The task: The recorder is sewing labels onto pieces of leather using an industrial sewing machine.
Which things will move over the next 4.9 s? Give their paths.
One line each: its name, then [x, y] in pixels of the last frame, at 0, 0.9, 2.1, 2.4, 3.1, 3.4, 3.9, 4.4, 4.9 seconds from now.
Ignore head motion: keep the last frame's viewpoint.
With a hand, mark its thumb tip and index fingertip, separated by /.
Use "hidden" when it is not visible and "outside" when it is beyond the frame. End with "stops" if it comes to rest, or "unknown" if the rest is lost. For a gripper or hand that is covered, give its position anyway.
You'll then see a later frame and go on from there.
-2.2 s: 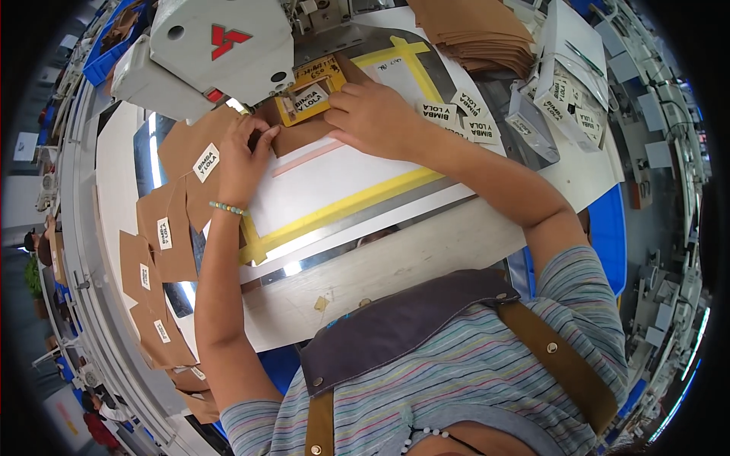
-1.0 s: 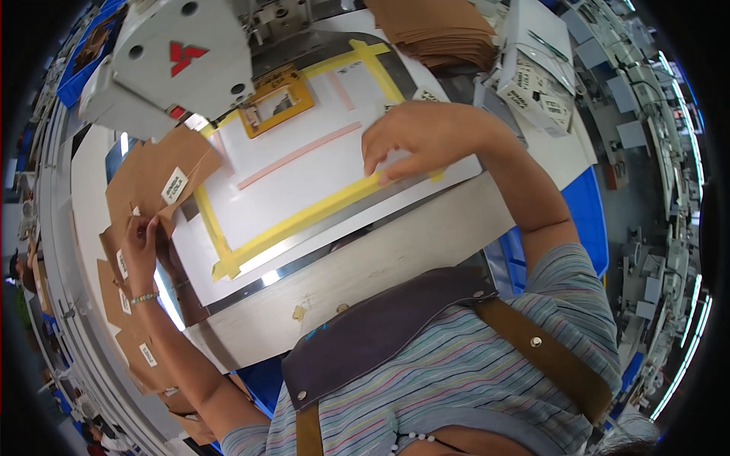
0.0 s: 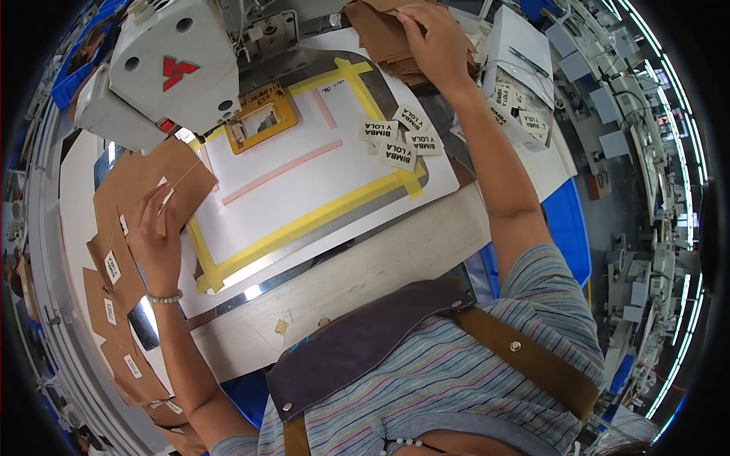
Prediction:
brown leather piece: [382, 32] [290, 117] [267, 137] [263, 141] [267, 141] [272, 142] [276, 140] [265, 142] [265, 142]
white BIMBA Y LOLA label: [411, 117] [411, 117] [411, 117] [411, 117] [411, 117] [411, 117] [406, 118] [405, 119] [298, 163]
left hand: [173, 201]/[168, 183] [248, 175]/[253, 163] [233, 220]/[232, 187] [229, 218]/[228, 186] [232, 222]/[229, 191] [230, 221]/[231, 190] [224, 219]/[223, 190] [241, 222]/[244, 193] [288, 174]/[290, 162]
right hand: [401, 25]/[395, 13] [349, 138]/[337, 132] [337, 180]/[327, 138] [340, 179]/[329, 137] [337, 179]/[330, 139] [339, 177]/[332, 138] [415, 116]/[420, 106] [407, 117]/[403, 106] [302, 162]/[298, 152]

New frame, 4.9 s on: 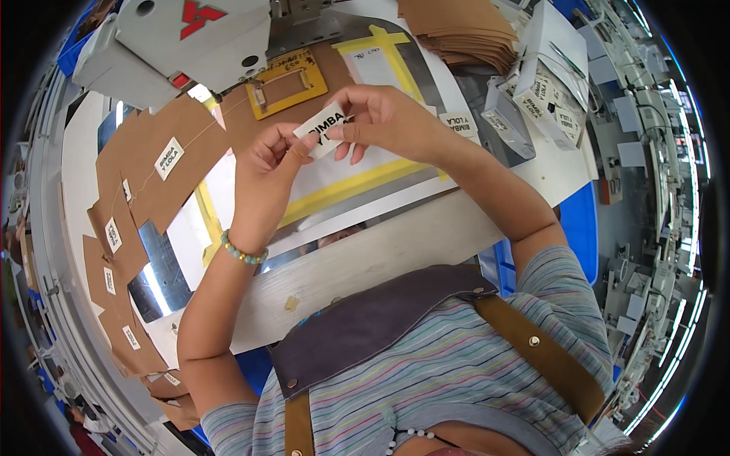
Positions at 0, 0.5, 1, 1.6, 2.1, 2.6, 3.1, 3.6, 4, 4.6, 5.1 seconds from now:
white BIMBA Y LOLA label: [323, 130] [296, 118] [282, 86] [282, 85] [283, 86] [281, 86] [282, 86] [274, 90] [278, 88] [278, 85] [273, 72]
left hand: [311, 142]/[313, 129] [274, 129]/[274, 124] [263, 130]/[263, 106] [269, 132]/[268, 103] [277, 132]/[270, 99] [273, 131]/[267, 97] [278, 132]/[268, 96] [256, 132]/[245, 104] [255, 138]/[245, 107] [248, 146]/[239, 114] [238, 149]/[232, 118]
right hand: [329, 130]/[323, 119] [310, 103]/[306, 100] [297, 68]/[294, 67] [295, 69]/[294, 66] [299, 73]/[292, 68] [325, 84]/[304, 83] [321, 78]/[305, 76] [308, 96]/[279, 97] [309, 90]/[279, 97] [307, 86]/[275, 95] [301, 78]/[272, 82]

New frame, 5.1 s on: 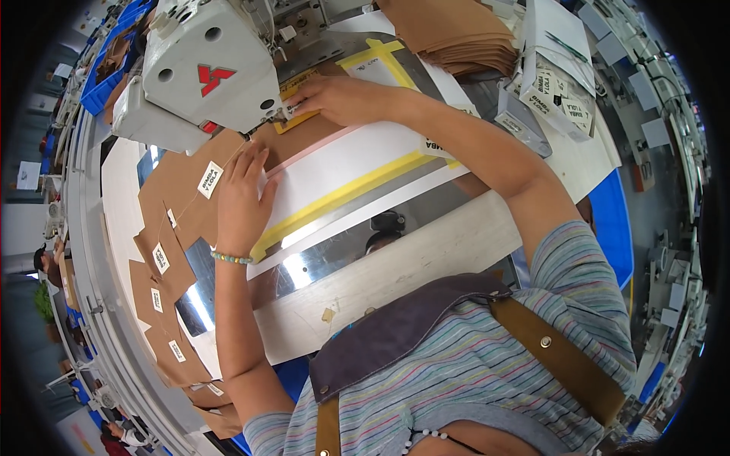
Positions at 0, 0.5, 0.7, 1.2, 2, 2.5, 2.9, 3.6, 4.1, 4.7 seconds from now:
brown leather piece: [205, 180] [205, 180] [205, 180] [205, 180] [205, 180] [205, 180] [205, 180] [205, 180] [190, 217] [151, 237]
brown leather piece: [303, 130] [303, 130] [303, 130] [303, 130] [303, 130] [303, 130] [271, 149] [295, 147] [259, 182] [213, 175]
white BIMBA Y LOLA label: [294, 107] [271, 131] [271, 131] [271, 131] [271, 131] [271, 131] [271, 131] [271, 131] [258, 181] [207, 176]
left hand: [273, 177]/[265, 151] [273, 171]/[263, 144] [280, 166]/[269, 138] [288, 161]/[285, 136] [291, 157]/[286, 133] [267, 159]/[254, 137] [254, 176]/[235, 150] [279, 153]/[265, 146] [234, 213]/[227, 218] [184, 211]/[176, 199]
right hand: [323, 108]/[297, 114] [426, 44]/[405, 40] [433, 44]/[413, 41] [432, 47]/[415, 47] [428, 55]/[412, 54] [427, 58]/[412, 57] [389, 87]/[361, 66] [337, 151]/[333, 135] [341, 168]/[346, 164] [435, 42]/[428, 26]

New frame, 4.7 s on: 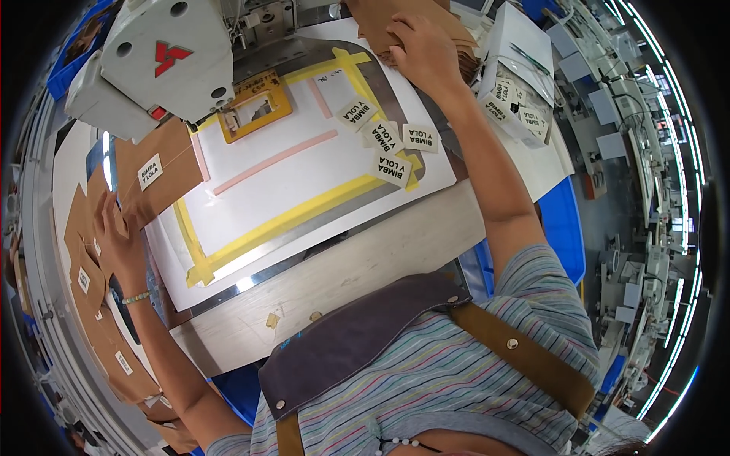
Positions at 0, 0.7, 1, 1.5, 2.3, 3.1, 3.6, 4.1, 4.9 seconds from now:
brown leather piece: [405, 21] [389, 27] [358, 57] [336, 92] [306, 89] [322, 104] [333, 97] [319, 100] [254, 121]
brown leather piece: hidden hidden hidden hidden [350, 55] [398, 9] [406, 27] stops
left hand: [126, 210]/[118, 196] [229, 191]/[229, 170] [306, 170]/[314, 126] [299, 148]/[303, 139] [268, 132]/[271, 134] [268, 156]/[264, 151] [276, 148]/[273, 145] [262, 155]/[261, 147] [226, 199]/[225, 166]
right hand: [396, 45]/[391, 28] [397, 27]/[391, 20] [330, 126]/[322, 120] [386, 40]/[387, 42] [354, 51]/[336, 34] [459, 12]/[450, 10] [371, 82]/[375, 61] [346, 48]/[351, 49] [326, 138]/[309, 106]

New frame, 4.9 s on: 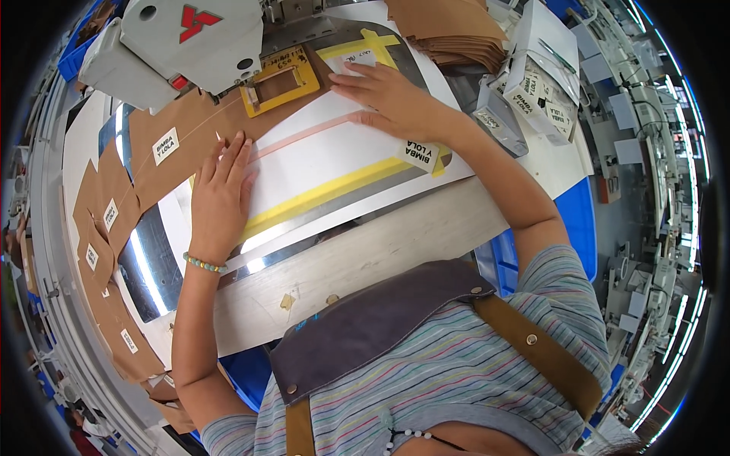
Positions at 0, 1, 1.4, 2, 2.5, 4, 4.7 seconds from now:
white BIMBA Y LOLA label: hidden hidden hidden hidden hidden [385, 103] [305, 141]
left hand: [246, 175]/[246, 141] [239, 193]/[239, 153] [244, 193]/[238, 149] [243, 192]/[244, 155] [235, 193]/[242, 155] [234, 192]/[240, 159] [314, 153]/[313, 148]
right hand: [353, 118]/[336, 85] [359, 154]/[347, 112] [364, 150]/[346, 110] [369, 150]/[356, 118] [365, 152]/[353, 118] [398, 94]/[401, 84] [311, 125]/[297, 110]

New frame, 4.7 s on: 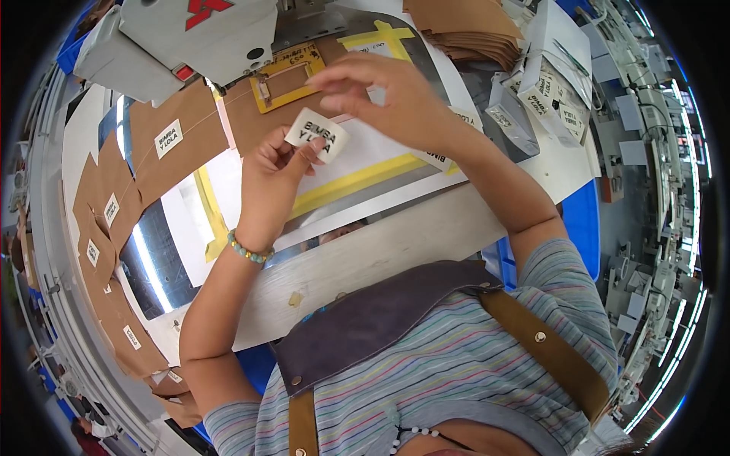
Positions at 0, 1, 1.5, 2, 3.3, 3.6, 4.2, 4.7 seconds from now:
white BIMBA Y LOLA label: [316, 136] [287, 82] [288, 82] [278, 86] [284, 85] [283, 84] [279, 67] [265, 90]
left hand: [325, 148]/[323, 143] [262, 122]/[266, 100] [275, 128]/[273, 92] [270, 126]/[267, 97] [255, 130]/[250, 100] [252, 136]/[249, 104] [233, 144]/[228, 113] [245, 132]/[244, 100]
right hand: [324, 120]/[309, 103] [295, 67]/[291, 62] [300, 70]/[298, 68] [302, 94]/[282, 92] [310, 85]/[281, 92] [308, 85]/[285, 93] [300, 71]/[278, 76] [416, 11]/[401, 5]

